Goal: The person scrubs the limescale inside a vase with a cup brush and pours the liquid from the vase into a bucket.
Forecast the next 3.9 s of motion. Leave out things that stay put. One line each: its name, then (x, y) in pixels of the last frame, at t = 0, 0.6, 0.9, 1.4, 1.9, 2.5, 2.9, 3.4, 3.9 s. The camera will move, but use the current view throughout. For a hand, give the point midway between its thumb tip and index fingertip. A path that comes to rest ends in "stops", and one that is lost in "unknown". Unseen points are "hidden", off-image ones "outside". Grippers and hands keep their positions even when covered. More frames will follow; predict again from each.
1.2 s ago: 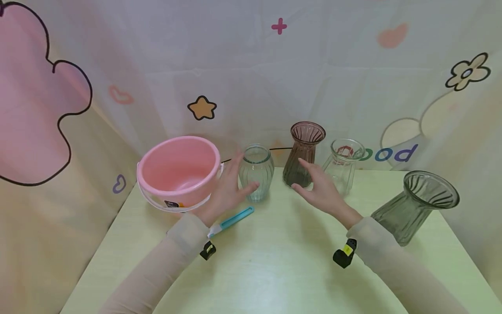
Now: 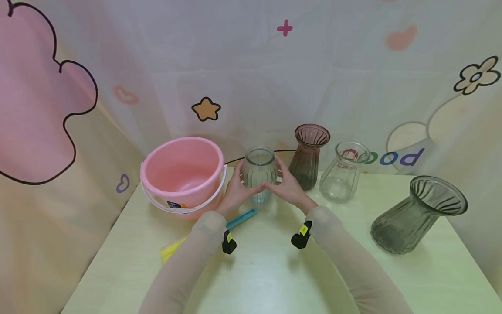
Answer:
round ribbed clear glass vase: (260, 175) (271, 187) (278, 202) (284, 215) stops
yellow sponge cup brush with blue handle: (227, 227) (227, 227) (227, 227) (227, 227) (227, 227) (227, 227) (212, 236) (213, 232) (246, 231)
left hand: (258, 170) (266, 184) (272, 198) (278, 210) (273, 213) (254, 210) (250, 212) (254, 204) (262, 194)
right hand: (269, 168) (281, 181) (287, 195) (293, 208) stops

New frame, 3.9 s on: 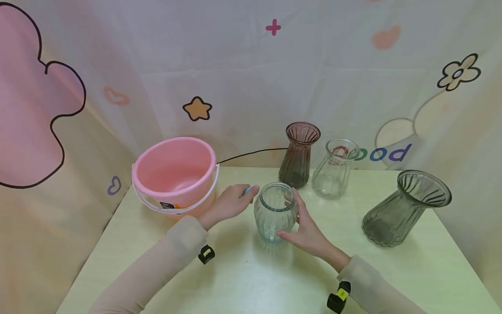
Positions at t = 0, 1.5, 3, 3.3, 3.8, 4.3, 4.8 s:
yellow sponge cup brush with blue handle: (220, 213) (274, 169) (275, 202) (276, 192) (276, 203) (272, 209) (270, 210)
left hand: (255, 192) (272, 106) (281, 163) (278, 144) (282, 163) (278, 174) (277, 174)
right hand: (284, 207) (283, 207) (282, 208) (282, 209) (282, 209) (284, 207) (285, 197)

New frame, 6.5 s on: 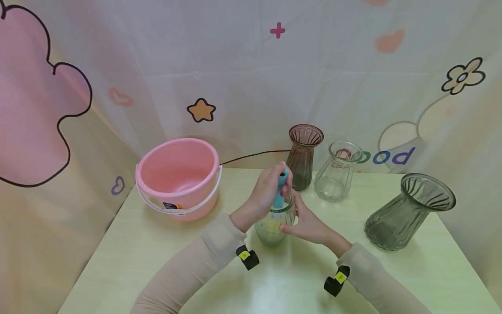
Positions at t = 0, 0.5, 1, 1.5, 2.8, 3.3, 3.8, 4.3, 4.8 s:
yellow sponge cup brush with blue handle: (277, 210) (277, 202) (277, 196) (277, 212) (275, 209) (274, 210) (275, 209) (278, 191) (278, 202)
left hand: (286, 173) (284, 159) (282, 152) (289, 177) (284, 170) (284, 173) (284, 171) (284, 149) (286, 162)

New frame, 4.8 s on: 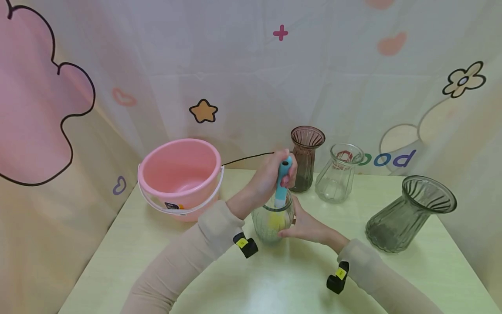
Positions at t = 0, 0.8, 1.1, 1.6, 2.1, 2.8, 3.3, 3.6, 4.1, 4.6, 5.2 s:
yellow sponge cup brush with blue handle: (280, 202) (276, 201) (276, 192) (277, 210) (274, 210) (274, 207) (275, 193) (275, 207) (273, 210) (276, 193) (276, 205)
left hand: (288, 163) (280, 159) (279, 145) (285, 170) (281, 174) (278, 167) (275, 147) (281, 167) (280, 171) (278, 147) (283, 165)

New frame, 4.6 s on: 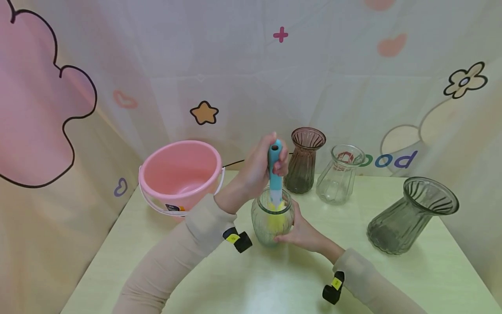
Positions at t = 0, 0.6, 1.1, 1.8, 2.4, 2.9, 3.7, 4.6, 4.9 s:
yellow sponge cup brush with blue handle: (276, 194) (277, 206) (272, 211) (273, 206) (276, 199) (274, 213) (276, 213) (278, 206) (276, 213)
left hand: (278, 148) (283, 166) (276, 174) (277, 164) (278, 153) (281, 175) (282, 173) (282, 164) (282, 174)

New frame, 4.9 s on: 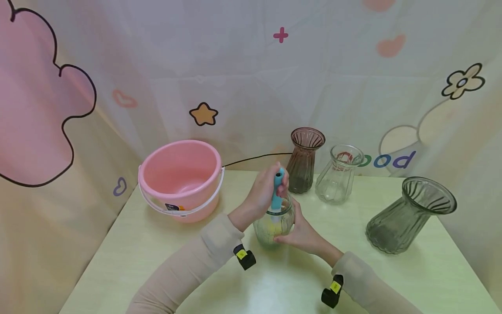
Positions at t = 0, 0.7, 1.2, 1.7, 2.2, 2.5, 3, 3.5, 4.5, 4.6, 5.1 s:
yellow sponge cup brush with blue handle: (275, 212) (277, 205) (276, 186) (256, 153) (229, 186) (226, 205) (225, 224) (227, 226) stops
left hand: (282, 173) (281, 161) (274, 134) (248, 78) (253, 129) (251, 156) (250, 175) (245, 183) (244, 193) (248, 190) (254, 182)

